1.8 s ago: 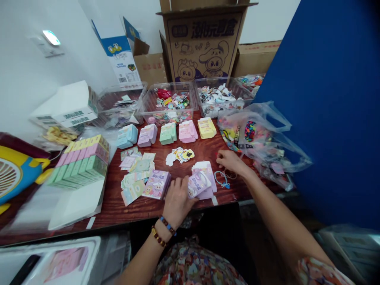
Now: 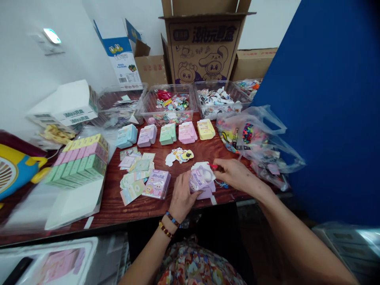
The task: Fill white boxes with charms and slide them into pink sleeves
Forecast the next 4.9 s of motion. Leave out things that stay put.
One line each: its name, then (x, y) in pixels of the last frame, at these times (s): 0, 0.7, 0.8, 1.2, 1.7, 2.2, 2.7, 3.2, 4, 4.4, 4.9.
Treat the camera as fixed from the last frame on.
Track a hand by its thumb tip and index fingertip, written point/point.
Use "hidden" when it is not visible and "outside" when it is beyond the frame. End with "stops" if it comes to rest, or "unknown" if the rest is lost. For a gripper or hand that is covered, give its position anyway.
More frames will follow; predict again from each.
purple cartoon box: (199, 178) (197, 181) (197, 181) (197, 179) (197, 178) (199, 179) (211, 173) (204, 172) (202, 198) (198, 203) (198, 212)
left hand: (201, 190)/(193, 172) (201, 190)/(191, 173) (201, 191)/(192, 174) (203, 190)/(193, 173) (200, 189)/(190, 174) (202, 188)/(194, 172) (212, 186)/(205, 166) (211, 183)/(199, 166) (199, 197)/(196, 183) (195, 202)/(190, 188) (195, 210)/(186, 193)
right hand: (216, 172)/(217, 174) (204, 173)/(202, 178) (203, 175)/(200, 181) (205, 176)/(201, 181) (249, 135)/(246, 138) (248, 137)/(248, 140) (226, 163)/(225, 166) (220, 169)/(215, 165) (208, 185)/(204, 183) (204, 187)/(199, 182) (199, 196)/(191, 192)

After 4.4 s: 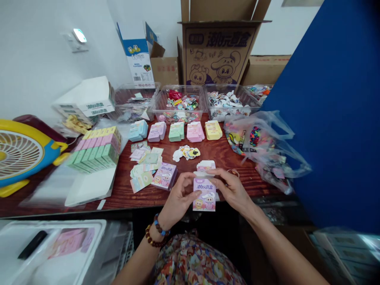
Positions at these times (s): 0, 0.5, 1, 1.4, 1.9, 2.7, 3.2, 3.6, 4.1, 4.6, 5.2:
purple cartoon box: (204, 194) (205, 201) (203, 203) (202, 207) (199, 207) (166, 172) (165, 169) stops
purple cartoon box: (207, 165) (207, 165) (207, 165) (207, 165) (207, 165) (207, 165) (207, 165) (203, 177) (200, 182) (221, 188) (233, 197)
left hand: (202, 192)/(197, 179) (202, 199)/(194, 183) (200, 201)/(193, 185) (200, 205)/(195, 185) (197, 205)/(197, 184) (145, 180)/(139, 167) (145, 187)/(140, 179) (204, 204)/(207, 193) (204, 186)/(209, 176) (204, 188)/(200, 170) (207, 196)/(204, 178)
right hand: (211, 180)/(207, 175) (207, 186)/(199, 183) (205, 189)/(194, 184) (207, 191)/(196, 187) (207, 198)/(194, 186) (171, 164)/(173, 164) (205, 169)/(206, 165) (204, 169)/(205, 164) (201, 174)/(206, 173) (208, 182)/(216, 183) (214, 187)/(213, 182)

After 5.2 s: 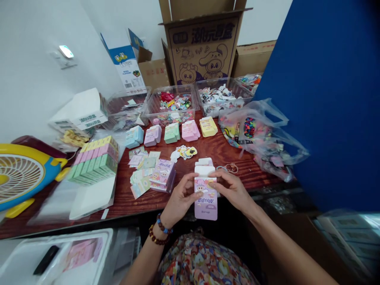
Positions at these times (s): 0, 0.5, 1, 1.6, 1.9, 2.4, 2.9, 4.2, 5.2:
purple cartoon box: (206, 196) (209, 202) (209, 203) (205, 201) (203, 209) (179, 185) (184, 195) (179, 169) (186, 173)
pale green card: hidden hidden hidden hidden hidden hidden (146, 163) (200, 166) hidden
left hand: (203, 194)/(199, 176) (206, 197)/(202, 182) (206, 200)/(199, 185) (205, 199)/(202, 180) (206, 201)/(204, 187) (211, 204)/(190, 173) (205, 217)/(199, 194) (197, 187)/(186, 168) (197, 193)/(189, 175)
right hand: (211, 184)/(209, 179) (215, 181)/(210, 179) (211, 183)/(205, 183) (212, 190)/(203, 181) (213, 192)/(208, 191) (199, 186)/(200, 188) (149, 163)/(151, 159) (206, 164)/(206, 167) (197, 147)/(200, 149)

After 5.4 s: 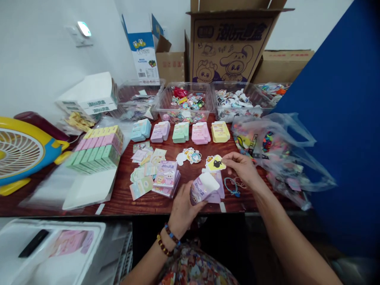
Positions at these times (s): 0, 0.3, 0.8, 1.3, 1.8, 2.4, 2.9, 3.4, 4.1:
purple cartoon box: (203, 188) (205, 191) (203, 190) (202, 186) (207, 188) (210, 187) (202, 184) (204, 180) (214, 172)
yellow and black sticker: (216, 164) (213, 160) (218, 158) (219, 168) (216, 180) (221, 187) (217, 186) (216, 192) (210, 158)
orange cartoon sticker: hidden hidden (207, 159) (207, 159) (207, 159) (207, 159) (207, 159) (220, 171) (236, 180)
left hand: (202, 201)/(196, 183) (204, 203)/(197, 183) (203, 202)/(195, 183) (201, 198)/(195, 181) (206, 198)/(201, 178) (212, 194)/(213, 182) (192, 178)/(209, 178) (199, 179)/(208, 176) (218, 184)/(208, 166)
right hand: (221, 160)/(223, 161) (221, 157)/(222, 160) (221, 156)/(223, 155) (224, 167)/(225, 170) (224, 177)/(225, 182) (229, 185)/(230, 188) (226, 185)/(225, 192) (231, 174)/(232, 181) (250, 182)/(248, 189)

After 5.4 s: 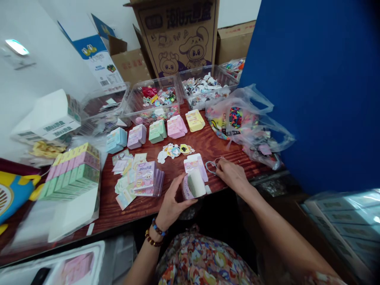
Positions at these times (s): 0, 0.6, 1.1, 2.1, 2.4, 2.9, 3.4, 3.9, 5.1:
purple cartoon box: (192, 185) (195, 183) (203, 178) (180, 157) (178, 154) (203, 168) (208, 169) (206, 169) (191, 167)
left hand: (196, 200)/(187, 175) (196, 195)/(190, 174) (201, 191)/(195, 172) (190, 167)/(178, 156) (187, 164)/(174, 151) (202, 179)/(196, 162) (207, 179)/(201, 159) (207, 180)/(200, 159) (198, 176)/(184, 167)
right hand: (219, 167)/(218, 169) (218, 164)/(219, 165) (211, 167)/(210, 169) (208, 165)/(205, 166) (185, 197)/(184, 194) (215, 159)/(214, 162) (237, 123)/(235, 125) (240, 121)/(240, 125) (200, 175)/(201, 158)

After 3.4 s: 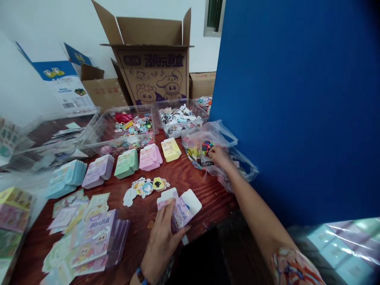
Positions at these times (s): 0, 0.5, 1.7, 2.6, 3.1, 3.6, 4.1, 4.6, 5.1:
purple cartoon box: (183, 211) (181, 212) (163, 213) (153, 266) outside outside outside outside (88, 257)
left hand: (183, 224)/(175, 200) (182, 226)/(173, 201) (170, 226)/(154, 215) (149, 269)/(147, 245) outside/(133, 264) outside/(132, 268) outside/(141, 251) outside/(134, 263) (77, 247)/(75, 229)
right hand: (210, 154)/(209, 156) (213, 152)/(213, 156) (172, 227)/(173, 202) (160, 240)/(156, 242) (149, 254)/(152, 256) (147, 272)/(141, 267) (154, 275)/(142, 256) outside/(132, 273) (90, 258)/(81, 231)

